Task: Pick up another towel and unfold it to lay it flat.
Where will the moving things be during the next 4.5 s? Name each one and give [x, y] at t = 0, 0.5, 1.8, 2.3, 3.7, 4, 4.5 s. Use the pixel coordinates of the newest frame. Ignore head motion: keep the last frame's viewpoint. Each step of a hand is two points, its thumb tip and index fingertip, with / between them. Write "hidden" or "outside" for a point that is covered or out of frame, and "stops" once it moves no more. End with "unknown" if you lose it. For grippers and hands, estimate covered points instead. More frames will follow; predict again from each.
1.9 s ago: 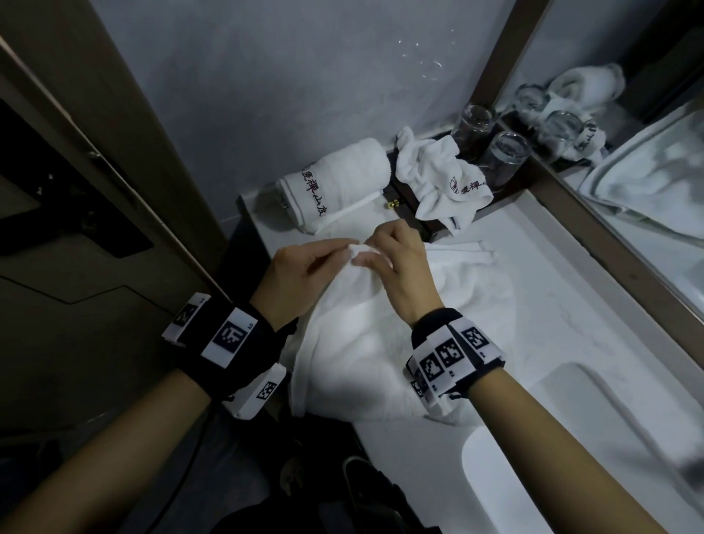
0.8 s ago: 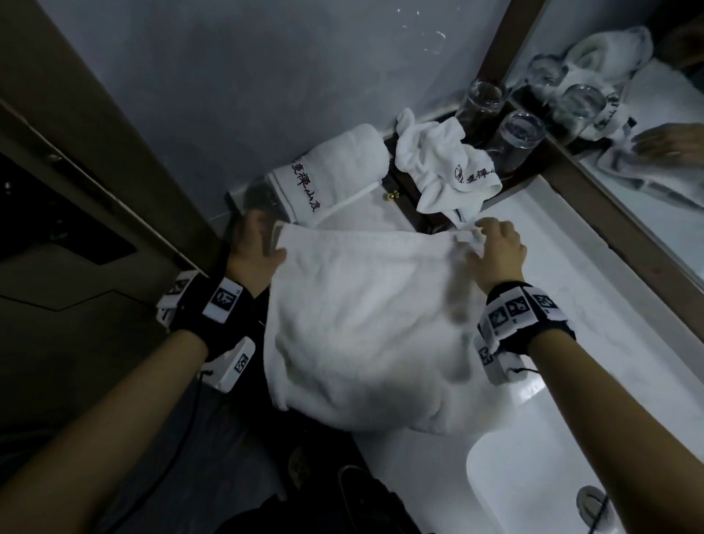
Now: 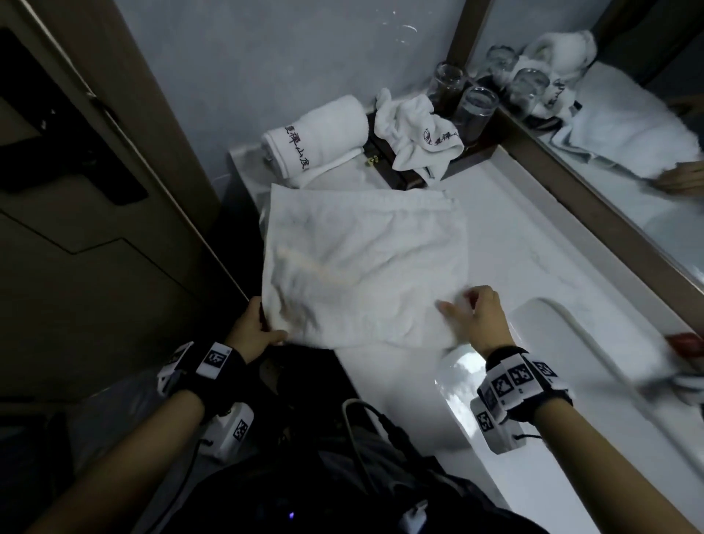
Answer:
white towel with red lettering: [366, 268] [360, 270] [381, 288] [380, 279] [378, 281] [379, 276] [379, 271]
left hand: [287, 332]/[271, 301] [236, 311]/[241, 311] [324, 206]/[331, 196] [317, 194]/[313, 197] [302, 199]/[301, 190] [295, 193]/[290, 188] [319, 258]/[326, 234]
right hand: [432, 313]/[457, 301] [477, 296]/[482, 303] [429, 213]/[453, 205] [432, 203]/[441, 195] [458, 194]/[468, 203] [467, 193]/[473, 189] [430, 227]/[426, 204]

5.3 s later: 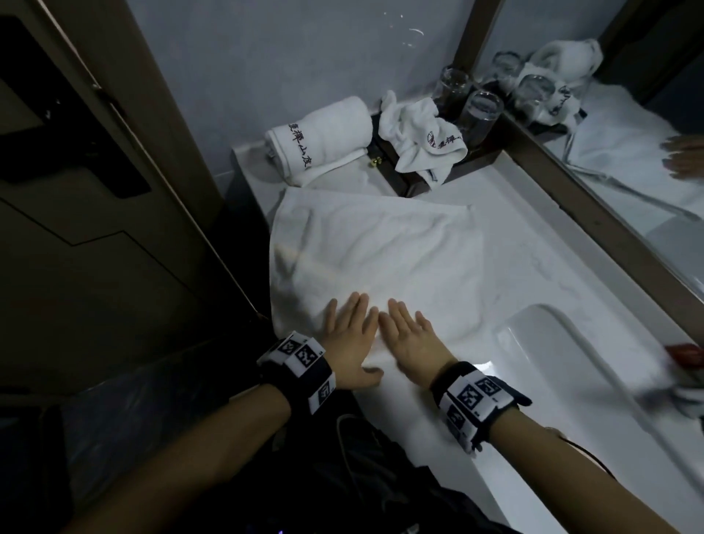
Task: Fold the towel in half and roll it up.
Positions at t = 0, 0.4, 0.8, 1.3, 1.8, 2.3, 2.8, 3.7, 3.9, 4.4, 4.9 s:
white towel with red lettering: [376, 270] [374, 268] [372, 288] [375, 264] [373, 265] [372, 263] [386, 257] [386, 260] [390, 245] stops
left hand: [376, 369]/[373, 306] [311, 327]/[341, 297] [286, 341]/[272, 349] [276, 217]/[273, 215] [277, 239]/[278, 208] [311, 322]/[335, 288] [290, 220]/[272, 218] [314, 273]/[357, 250] [325, 232]/[329, 233] [295, 244]/[326, 222] [292, 257]/[319, 227]
right hand: [401, 349]/[383, 306] [441, 337]/[403, 306] [472, 331]/[476, 339] [484, 244]/[498, 259] [463, 236]/[482, 229] [439, 304]/[421, 262] [497, 244]/[504, 251] [402, 340]/[407, 273] [430, 305]/[428, 272] [478, 304]/[452, 273] [453, 321]/[446, 287]

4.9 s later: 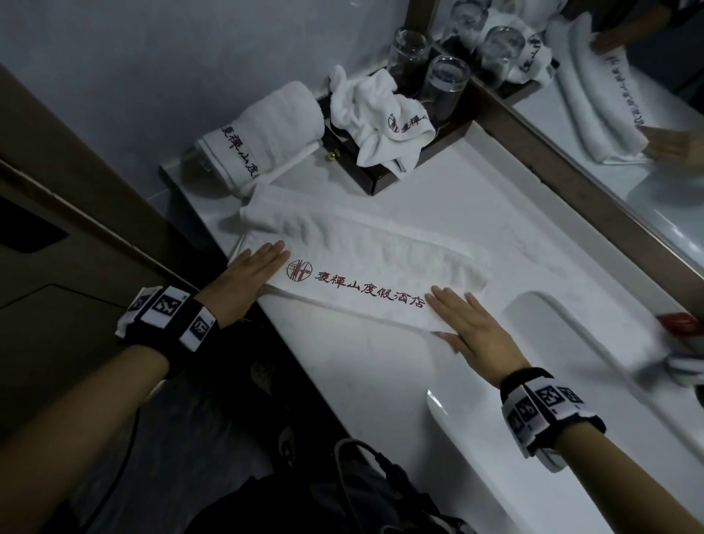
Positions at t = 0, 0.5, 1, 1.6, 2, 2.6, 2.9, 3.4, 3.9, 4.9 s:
white towel with red lettering: [361, 261] [360, 254] [358, 248] [368, 294] [364, 300] [361, 274] [363, 266] [359, 267] [360, 270] [365, 269]
left hand: [256, 284]/[280, 246] [316, 287]/[336, 260] [330, 312]/[336, 276] [275, 244]/[293, 239] [288, 234]/[270, 240] [261, 167]/[270, 131] [336, 277]/[334, 235] [346, 331]/[348, 276] [286, 182]/[281, 173] [293, 165]/[274, 170]
right hand: [442, 330]/[430, 295] [405, 321]/[402, 283] [422, 275]/[419, 278] [456, 269]/[454, 256] [462, 250]/[464, 253] [472, 192]/[485, 192] [452, 225]/[469, 197] [430, 209]/[449, 209] [454, 185]/[466, 183] [451, 186]/[473, 184]

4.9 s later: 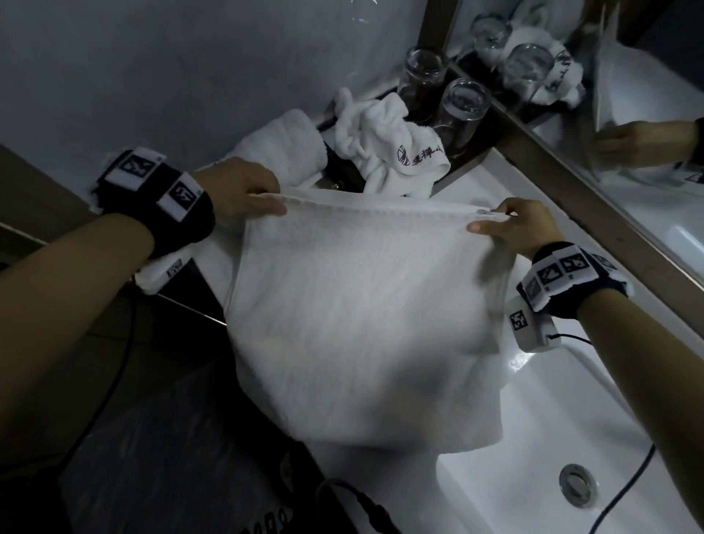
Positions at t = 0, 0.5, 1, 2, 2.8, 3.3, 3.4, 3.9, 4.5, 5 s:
white towel with red lettering: [368, 319] [371, 307] [381, 279] [365, 358] [368, 353] [371, 349] [375, 348] [368, 353] [234, 248] [329, 308]
left hand: [290, 205]/[270, 210] [277, 186]/[270, 184] [259, 162]/[260, 153] [231, 415]/[245, 394] [330, 401]/[324, 348] [280, 311]/[305, 279] [285, 303]/[320, 254] [282, 296]/[277, 275] [96, 328]/[113, 277] [399, 437]/[402, 390]
right hand: [467, 225]/[492, 225] [496, 191]/[505, 195] [542, 197]/[530, 188] [511, 423]/[494, 414] [441, 381]/[451, 316] [454, 342]/[467, 304] [454, 341]/[473, 304] [460, 339]/[471, 307] [362, 211]/[343, 184] [391, 335]/[386, 309]

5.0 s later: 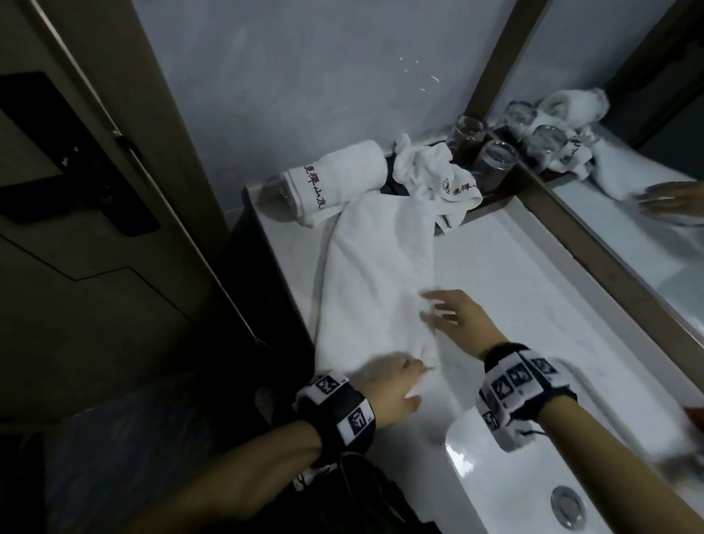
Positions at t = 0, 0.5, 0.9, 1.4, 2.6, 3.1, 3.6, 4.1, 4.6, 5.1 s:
white towel with red lettering: [376, 286] [380, 305] [380, 302] [378, 313] [379, 323] [374, 313] [373, 313] [373, 313] [372, 316] [369, 304]
left hand: [421, 397]/[426, 363] [357, 407]/[390, 368] [366, 387]/[382, 352] [331, 407]/[346, 394] [342, 411]/[358, 375] [347, 352]/[365, 334] [345, 368]/[348, 357] [342, 399]/[356, 361] [340, 337]/[357, 326] [346, 388]/[362, 340]
right hand: [423, 314]/[421, 296] [400, 439]/[390, 375] [407, 450]/[409, 399] [436, 421]/[398, 387] [413, 398]/[404, 372] [410, 343]/[422, 342] [400, 389]/[408, 360] [404, 381]/[403, 347] [401, 324]/[421, 324] [393, 352]/[405, 328]

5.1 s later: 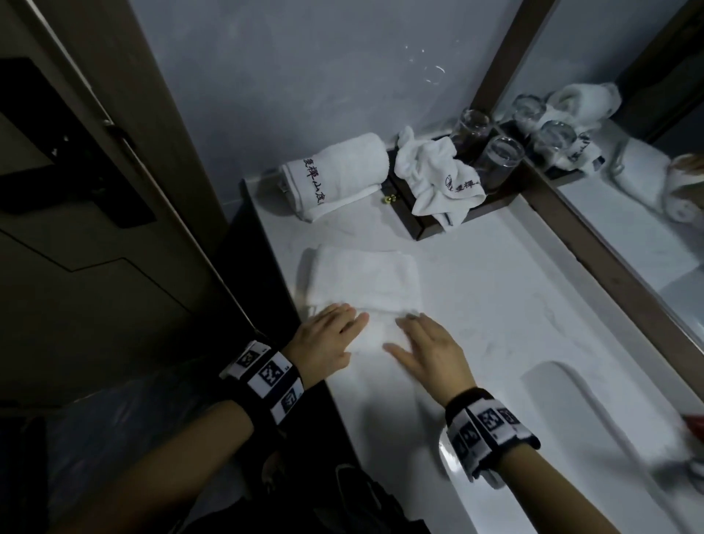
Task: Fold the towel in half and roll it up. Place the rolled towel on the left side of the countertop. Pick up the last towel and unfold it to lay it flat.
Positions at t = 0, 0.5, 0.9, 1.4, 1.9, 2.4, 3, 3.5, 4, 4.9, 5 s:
white towel with red lettering: [365, 303] [372, 297] [379, 307] [385, 284] [368, 287] [365, 237] [349, 211] [352, 213] [359, 198] hidden hidden
left hand: [340, 388]/[357, 339] [359, 318]/[361, 293] [344, 300]/[363, 297] [360, 309]/[363, 257] [354, 327]/[316, 277] [332, 285]/[307, 242] [329, 213]/[313, 203] [324, 243]/[310, 223] [328, 211]/[308, 224] [442, 162]/[426, 140] [440, 146]/[415, 137]
right hand: [389, 352]/[402, 328] [393, 322]/[397, 301] [391, 295]/[400, 311] [405, 300]/[437, 285] [366, 275]/[368, 279] [366, 225]/[346, 223] [358, 201]/[361, 223] [365, 203]/[384, 206] [433, 174]/[435, 173] [435, 117]/[443, 120] [432, 155]/[458, 124]

